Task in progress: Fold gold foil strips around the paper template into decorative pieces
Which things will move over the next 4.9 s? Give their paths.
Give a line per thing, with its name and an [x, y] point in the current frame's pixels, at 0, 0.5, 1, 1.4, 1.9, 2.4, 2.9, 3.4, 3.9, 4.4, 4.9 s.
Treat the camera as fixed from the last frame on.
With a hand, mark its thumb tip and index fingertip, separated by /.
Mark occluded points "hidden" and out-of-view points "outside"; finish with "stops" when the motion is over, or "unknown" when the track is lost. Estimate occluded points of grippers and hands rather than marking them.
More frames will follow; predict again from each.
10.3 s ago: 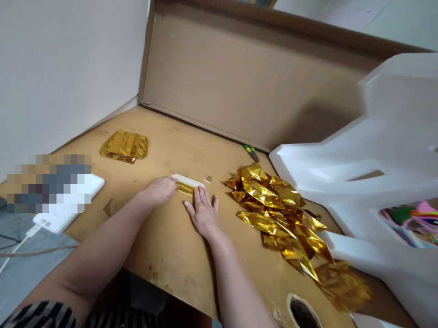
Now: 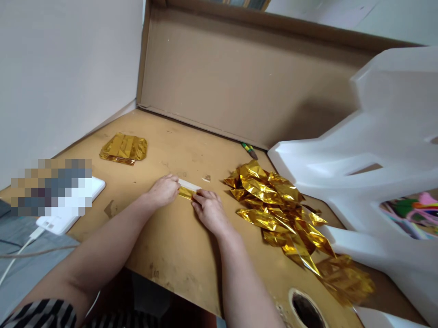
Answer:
left hand: [178, 190]/[177, 192] [182, 196]/[182, 196] [187, 206]/[192, 197] [187, 210]/[192, 202] [186, 211]/[192, 203] [185, 212]/[193, 200] [184, 217]/[193, 204] [185, 217]/[192, 205] stops
right hand: [193, 201]/[188, 199] [205, 203]/[194, 196] [204, 200]/[194, 197] [202, 199]/[196, 202] [201, 197]/[197, 198] [199, 195]/[199, 196] [193, 194]/[198, 192] [201, 192]/[205, 190] [198, 197]/[195, 198] [198, 197]/[197, 196] [198, 211]/[195, 198]

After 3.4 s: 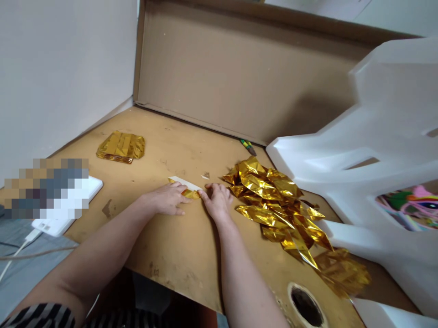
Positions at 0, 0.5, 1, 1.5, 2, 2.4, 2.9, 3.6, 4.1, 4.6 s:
left hand: [185, 215]/[192, 203] [189, 215]/[193, 203] [188, 216]/[193, 204] [188, 215]/[195, 202] [188, 215]/[195, 202] [188, 215]/[194, 203] [180, 189]/[187, 186] [175, 184]/[178, 176] [174, 185]/[179, 175] [174, 185]/[178, 183]
right hand: [201, 189]/[204, 187] [197, 194]/[195, 195] [197, 194]/[196, 194] [197, 208]/[194, 196] [197, 206]/[196, 193] [195, 208]/[192, 194] [196, 196]/[194, 195] [198, 191]/[197, 186] [197, 191]/[195, 184] [198, 192]/[194, 190]

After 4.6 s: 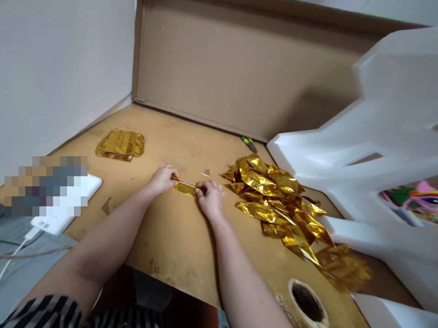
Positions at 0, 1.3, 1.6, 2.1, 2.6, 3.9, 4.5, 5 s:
left hand: [174, 182]/[178, 181] [188, 195]/[188, 192] [188, 196]/[188, 192] [184, 194]/[182, 191] [181, 193]/[179, 191] [186, 192]/[189, 187] [180, 192]/[181, 183] [181, 192]/[183, 190]
right hand: [198, 189]/[194, 188] [192, 193]/[186, 188] [191, 193]/[186, 188] [196, 194]/[190, 191] [200, 196]/[196, 193] [189, 195]/[195, 184] stops

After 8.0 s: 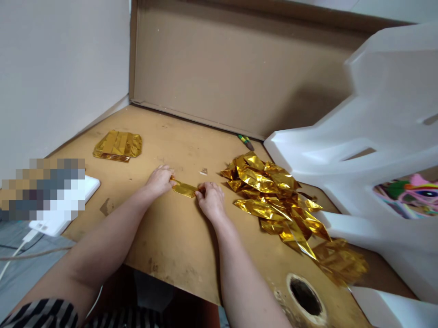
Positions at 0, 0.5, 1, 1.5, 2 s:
left hand: [173, 182]/[174, 180] [172, 185]/[175, 182] [171, 185]/[175, 185] [181, 180]/[183, 181] [188, 185]/[185, 190]
right hand: [198, 192]/[196, 190] [198, 194]/[196, 192] [196, 195]/[192, 193] [198, 185]/[197, 188] [188, 186]/[188, 188]

